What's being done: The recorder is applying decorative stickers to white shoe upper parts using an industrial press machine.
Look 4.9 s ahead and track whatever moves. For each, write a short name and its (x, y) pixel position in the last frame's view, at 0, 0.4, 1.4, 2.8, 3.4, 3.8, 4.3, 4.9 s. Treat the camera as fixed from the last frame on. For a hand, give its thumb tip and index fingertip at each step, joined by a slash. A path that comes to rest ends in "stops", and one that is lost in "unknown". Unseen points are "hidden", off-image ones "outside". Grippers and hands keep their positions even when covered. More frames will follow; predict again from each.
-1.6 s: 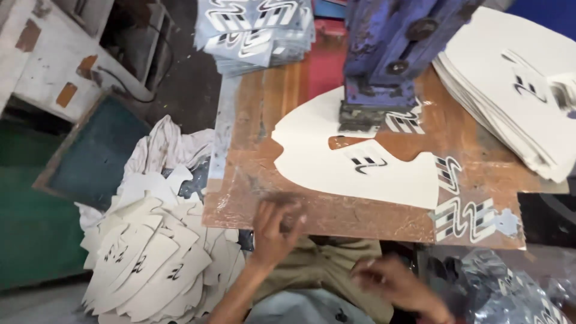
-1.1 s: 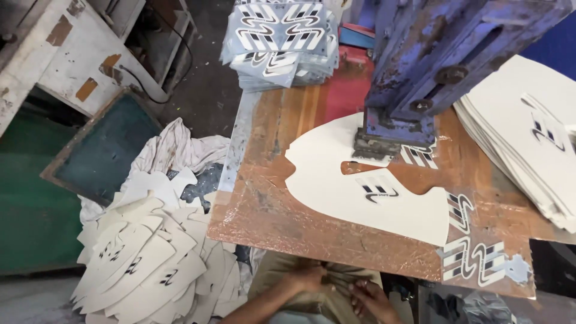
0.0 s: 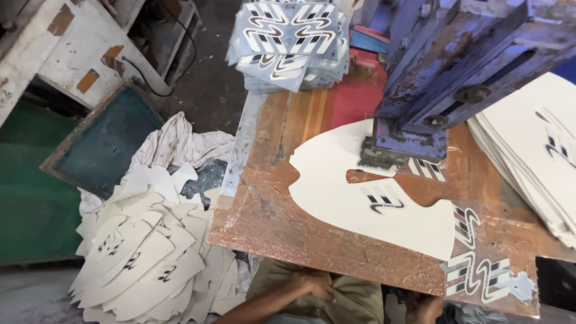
white shoe upper: (364, 189) (364, 189) (365, 188) (254, 208) (246, 212) (252, 203) stops
white shoe upper: (540, 144) (540, 144) (540, 144) (554, 130) outside (377, 228) (365, 189) (367, 187)
clear logo sticker sheet: (416, 166) (416, 166) (416, 166) (269, 171) (266, 172) (260, 170) stops
clear logo sticker sheet: (472, 261) (472, 261) (472, 261) (472, 261) (472, 261) (472, 261) (472, 261) (501, 263)
left hand: (335, 303)/(323, 290) (332, 303)/(325, 288) (344, 153)/(336, 122) (313, 197)/(304, 162) (345, 244)/(345, 218) (332, 180)/(336, 157) (356, 171)/(335, 123) (355, 177)/(345, 144)
right hand: (441, 279)/(422, 279) (445, 289)/(428, 286) (364, 320)/(353, 290) (518, 159)/(528, 154) outside (382, 286)/(376, 266) (398, 182)/(419, 155) (441, 236)/(467, 230)

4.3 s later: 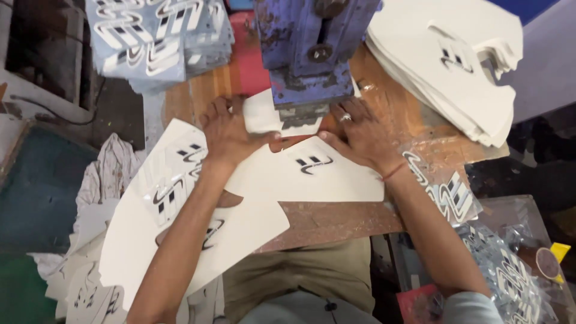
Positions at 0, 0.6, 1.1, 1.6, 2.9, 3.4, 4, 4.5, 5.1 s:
white shoe upper: (180, 225) (180, 225) (180, 225) (180, 225) (180, 225) (180, 225) (187, 250) (221, 228) (226, 220)
clear logo sticker sheet: (180, 180) (180, 180) (180, 180) (180, 180) (180, 180) (180, 180) (197, 230) (225, 181) (337, 271)
clear logo sticker sheet: (443, 191) (430, 187) (373, 176) (332, 111) (333, 114) (337, 113) stops
left hand: (283, 145)/(245, 103) (285, 151)/(263, 121) (288, 173)/(277, 136) (289, 165)/(278, 130) (290, 158)/(274, 123) (284, 157)/(269, 123) (160, 227)/(145, 208) (193, 149)/(208, 154) (221, 197)/(204, 164)
right hand: (326, 142)/(337, 109) (379, 181)/(402, 167) (404, 177)/(414, 154) (356, 106)/(357, 92) (361, 106)/(363, 87) (365, 109)/(367, 88) (295, 209)/(301, 164) (244, 171)/(237, 163) (354, 265)/(348, 265)

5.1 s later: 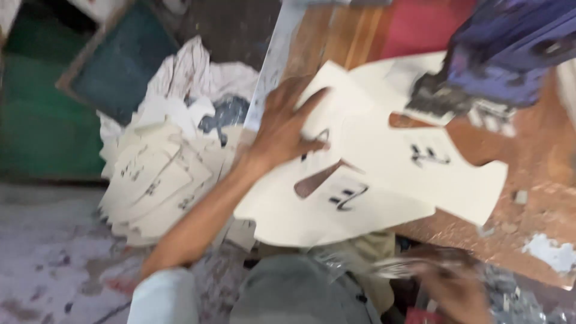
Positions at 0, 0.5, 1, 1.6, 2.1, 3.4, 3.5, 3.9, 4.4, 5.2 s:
white shoe upper: (324, 171) (167, 203) hidden hidden hidden hidden hidden hidden hidden hidden
white shoe upper: (416, 140) (416, 140) (416, 140) (416, 140) (416, 140) (295, 151) (279, 150) (276, 144) stops
white shoe upper: outside outside outside outside outside outside outside (552, 180) (411, 196) (412, 144)
clear logo sticker sheet: (387, 265) (475, 204) hidden hidden hidden hidden hidden hidden hidden hidden
clear logo sticker sheet: (481, 117) (481, 117) (481, 117) (481, 117) (481, 117) (314, 106) (297, 109) stops
clear logo sticker sheet: hidden outside outside outside (528, 223) outside outside outside outside outside
left hand: (319, 146)/(318, 107) (196, 88)/(161, 48) outside (348, 34)/(361, 10) (360, 178)/(367, 150) (270, 98)/(257, 88) (256, 104)/(243, 91) (364, 111)/(368, 82) (384, 185)/(395, 121) (402, 117)/(397, 63)
right hand: (414, 269)/(406, 267) (525, 217)/(537, 210) outside (462, 220)/(453, 200) (526, 237)/(535, 227) outside outside (515, 228)/(517, 202) (451, 211)/(466, 190) (522, 201)/(553, 185)

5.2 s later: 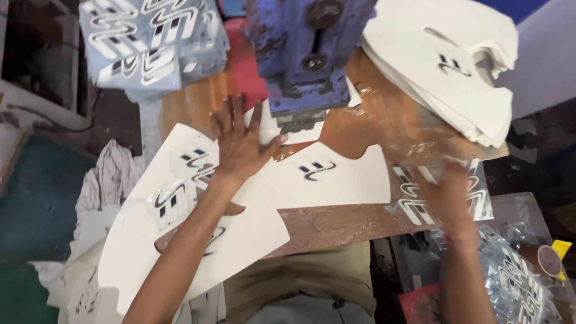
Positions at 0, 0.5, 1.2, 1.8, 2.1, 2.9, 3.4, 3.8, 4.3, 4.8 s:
white shoe upper: (180, 229) (180, 229) (180, 229) (180, 229) (180, 229) (180, 229) (180, 229) (180, 229) (161, 243) (221, 224)
white shoe upper: (301, 162) (290, 165) stops
clear logo sticker sheet: (184, 182) (184, 182) (184, 182) (184, 182) (184, 182) (184, 182) (184, 182) (184, 182) (169, 236) (229, 196)
clear logo sticker sheet: (439, 193) (389, 179) (265, 114) (261, 113) (263, 111) (258, 112) stops
left hand: (284, 144)/(257, 104) (282, 169)/(273, 139) (286, 172)/(264, 137) (286, 170)/(261, 130) (287, 170)/(263, 131) (302, 218)/(286, 174) (364, 261)/(368, 245) (335, 254)/(343, 226) (145, 245)/(134, 223) (209, 170)/(211, 160)
right hand: (400, 169)/(413, 146) (457, 192)/(459, 182) (323, 127)/(325, 119) (320, 129)/(324, 118) (321, 129)/(324, 119) (350, 195)/(331, 191) (348, 271)/(342, 241) (391, 276)/(368, 253) (315, 234)/(317, 196) (254, 168)/(252, 146)

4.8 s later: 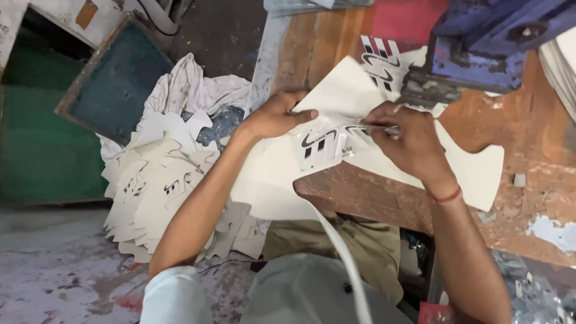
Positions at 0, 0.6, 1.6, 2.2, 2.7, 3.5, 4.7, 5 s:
white shoe upper: (301, 167) (289, 156) hidden hidden hidden hidden hidden hidden
white shoe upper: (423, 135) (423, 135) (423, 135) (423, 135) (392, 134) (307, 160) (286, 150) (286, 150)
white shoe upper: outside outside outside outside outside (536, 159) (392, 137) (395, 135)
clear logo sticker sheet: (337, 142) (513, 239) hidden hidden hidden hidden hidden hidden
clear logo sticker sheet: (392, 67) (392, 67) (392, 67) (392, 67) (371, 88) (260, 113) (255, 119) (255, 119)
clear logo sticker sheet: hidden hidden outside (474, 174) outside outside outside outside
left hand: (317, 110)/(318, 102) (293, 126)/(295, 113) outside (376, 111)/(385, 79) (402, 50)/(406, 39) (344, 117)/(336, 76) (393, 117)/(386, 72) (382, 134)/(389, 101)
right hand: (369, 124)/(377, 102) (530, 239)/(528, 238) outside (497, 205)/(494, 196) outside (523, 206)/(518, 196) (497, 167)/(525, 150) outside

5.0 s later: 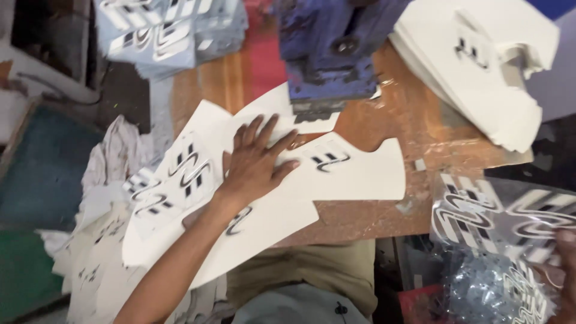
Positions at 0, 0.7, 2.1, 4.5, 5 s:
white shoe upper: (207, 207) (207, 207) (206, 204) (80, 289) (80, 289)
white shoe upper: (311, 155) (302, 155) (297, 166) (297, 166) (315, 163)
clear logo sticker sheet: (173, 182) (173, 182) (171, 172) hidden (433, 168)
clear logo sticker sheet: (504, 221) (265, 99) (263, 105) (263, 105) (279, 99)
left hand: (293, 161)/(289, 130) (294, 161)/(277, 129) (215, 151)/(209, 124) (243, 159)/(210, 121) (273, 122)/(236, 79)
right hand: (533, 228)/(524, 221) (338, 114)/(340, 102) (358, 164)/(363, 148) unknown

